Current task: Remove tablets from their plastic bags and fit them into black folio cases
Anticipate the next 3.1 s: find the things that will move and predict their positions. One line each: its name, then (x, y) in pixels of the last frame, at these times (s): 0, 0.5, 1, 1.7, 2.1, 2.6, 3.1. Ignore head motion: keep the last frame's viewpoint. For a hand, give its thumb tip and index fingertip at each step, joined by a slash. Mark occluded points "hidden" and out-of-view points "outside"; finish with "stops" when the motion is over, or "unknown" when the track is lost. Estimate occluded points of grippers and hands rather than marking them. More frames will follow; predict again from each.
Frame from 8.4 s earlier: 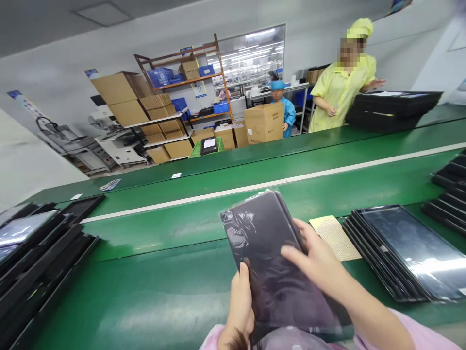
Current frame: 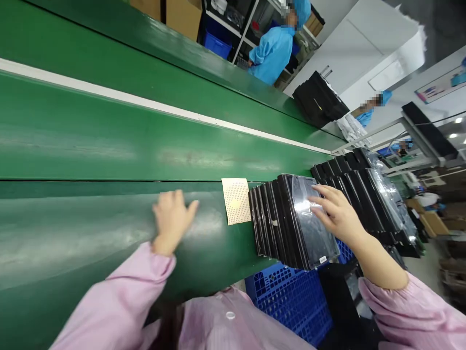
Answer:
left hand: (197, 204)/(182, 196) (165, 204)/(146, 192) (166, 205)/(146, 192) (166, 207)/(146, 193) (166, 207)/(147, 194) (164, 209)/(148, 194) (160, 206)/(143, 193)
right hand: (310, 207)/(306, 199) (283, 216)/(292, 213) (275, 215)/(284, 207) (268, 211)/(271, 206) (264, 212)/(263, 204) (259, 209)/(260, 206) (249, 211)/(244, 200)

